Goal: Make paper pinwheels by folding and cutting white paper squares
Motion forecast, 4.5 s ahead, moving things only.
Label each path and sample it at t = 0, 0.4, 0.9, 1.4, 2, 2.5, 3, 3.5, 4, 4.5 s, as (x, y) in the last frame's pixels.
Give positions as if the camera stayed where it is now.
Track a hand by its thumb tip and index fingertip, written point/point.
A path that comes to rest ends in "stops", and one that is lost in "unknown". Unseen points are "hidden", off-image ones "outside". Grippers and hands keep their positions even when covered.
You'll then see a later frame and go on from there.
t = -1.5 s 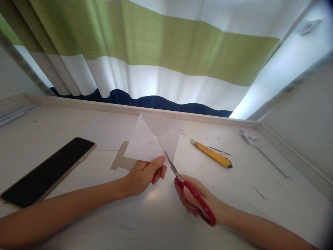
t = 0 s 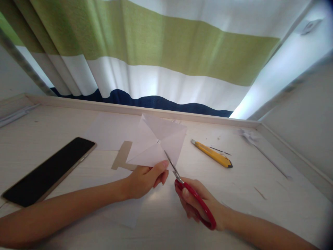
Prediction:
white creased paper square: (158, 142) (158, 142) (157, 141) (160, 143) (161, 144) (160, 144) (159, 145) (157, 144) (167, 160) (178, 153)
red-handled scissors: (189, 190) (189, 190) (189, 190) (188, 190) (189, 190) (189, 190) (188, 189) (187, 189) (205, 153) (208, 151)
left hand: (166, 161)/(161, 185) (166, 161)/(160, 185) (167, 162)/(159, 186) (168, 163)/(159, 188) (169, 164)/(160, 188) (169, 166)/(159, 190) (169, 165)/(159, 189) (168, 160)/(154, 184) (167, 183)/(155, 195) (170, 184)/(155, 196)
right hand: (181, 190)/(183, 201) (181, 188)/(182, 200) (182, 190)/(182, 201) (180, 190)/(181, 200) (180, 189)/(182, 201) (180, 189)/(182, 202) (179, 189)/(183, 200) (176, 189)/(181, 196) (198, 149)/(192, 159) (192, 158)/(198, 154)

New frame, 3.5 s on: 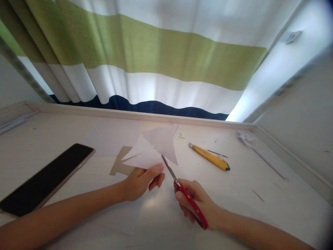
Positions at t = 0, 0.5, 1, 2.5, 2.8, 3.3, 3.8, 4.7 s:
white creased paper square: (155, 148) (165, 164) (175, 157) (157, 136) (149, 132) (152, 134) (155, 137) (155, 138)
red-handled scissors: (184, 192) (201, 156) (204, 154) (197, 178) (183, 189) (185, 191) stops
left hand: (165, 164)/(152, 188) (164, 187)/(153, 199) (166, 188)/(153, 200) (165, 159)/(168, 177) (159, 150)/(164, 169) (161, 154)/(163, 175) (163, 158)/(157, 184) (162, 158)/(156, 183)
right hand: (173, 193)/(179, 200) (195, 152)/(189, 162) (189, 161)/(194, 157) (195, 183)/(181, 180) (177, 193)/(173, 191) (177, 192)/(177, 199) stops

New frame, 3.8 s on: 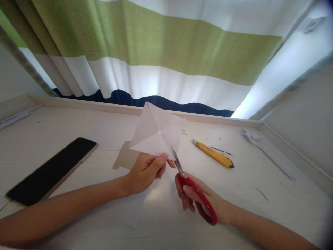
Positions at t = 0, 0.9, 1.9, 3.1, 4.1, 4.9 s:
left hand: (167, 154)/(161, 179) (166, 154)/(159, 179) (167, 155)/(170, 174) (166, 155)/(160, 180) (165, 154)/(160, 179) (163, 152)/(159, 177)
right hand: (182, 187)/(180, 194) (180, 187)/(180, 194) (179, 190)/(183, 202) (180, 186)/(181, 192) stops

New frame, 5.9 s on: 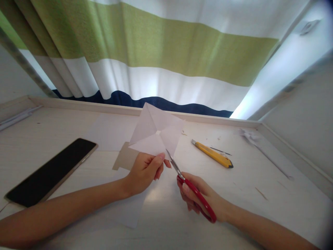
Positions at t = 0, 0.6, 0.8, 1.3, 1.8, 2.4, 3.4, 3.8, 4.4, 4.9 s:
white creased paper square: (158, 132) (159, 134) (159, 134) (158, 135) (159, 136) (159, 138) (160, 138) (160, 139) (163, 141) (162, 142)
left hand: (164, 154)/(161, 178) (165, 156)/(162, 180) (165, 156)/(159, 182) (166, 156)/(162, 180) (166, 156)/(166, 180) (167, 160)/(170, 179) (167, 159)/(169, 179) (167, 160)/(168, 181) (169, 164)/(169, 184) (170, 164)/(169, 184)

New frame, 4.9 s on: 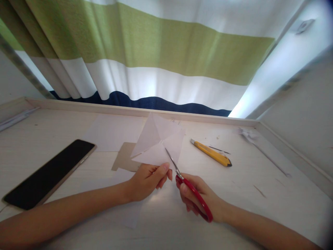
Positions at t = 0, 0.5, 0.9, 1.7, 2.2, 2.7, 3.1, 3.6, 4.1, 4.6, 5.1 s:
white creased paper square: (161, 142) (160, 142) (159, 142) (156, 146) (156, 147) (157, 147) (157, 148) (149, 139) (154, 139) (166, 148) (173, 157)
red-handled scissors: (188, 185) (189, 184) (189, 185) (187, 188) (187, 189) (187, 188) (187, 188) (194, 169) (195, 164) (195, 158) (195, 158)
left hand: (169, 163)/(168, 183) (168, 164)/(167, 184) (168, 165)/(164, 186) (159, 158)/(151, 181) (160, 156)/(151, 180) (160, 158)/(151, 181) (160, 158)/(150, 181) (152, 148)/(147, 170) (156, 148)/(149, 166) (169, 155)/(169, 163) (173, 165)/(171, 177)
right hand: (180, 185)/(179, 194) (179, 186)/(179, 193) (180, 186)/(182, 195) (174, 197)/(186, 198) (176, 192)/(180, 197) (177, 191)/(182, 199) (174, 193)/(183, 199) (186, 173)/(194, 176) (196, 169)/(197, 162) (201, 174)/(196, 163) (194, 187)/(183, 182)

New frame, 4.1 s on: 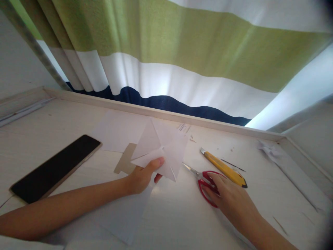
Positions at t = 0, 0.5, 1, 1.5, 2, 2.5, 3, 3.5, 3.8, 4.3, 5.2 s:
white creased paper square: (162, 148) (173, 157) (181, 170) (183, 174) (184, 180) (183, 179) (183, 180) (184, 181) (183, 181) (183, 177) (182, 174)
left hand: (163, 158)/(153, 179) (177, 168)/(175, 174) (180, 181)/(176, 195) (176, 173)/(182, 183) (179, 184)/(183, 181) (176, 180)/(186, 178) (177, 180)/(186, 178) (178, 182)/(187, 181) (178, 181)/(186, 179) (175, 176)/(185, 176) (176, 175)/(184, 173)
right hand: (204, 185)/(206, 177) (210, 194)/(206, 181) (203, 213)/(189, 204) (201, 211)/(188, 203) (196, 201)/(190, 196) (194, 206)/(189, 194) (192, 200)/(188, 190) (192, 201)/(188, 190) (194, 199)/(189, 189) (202, 202)/(197, 203) (208, 181)/(201, 179)

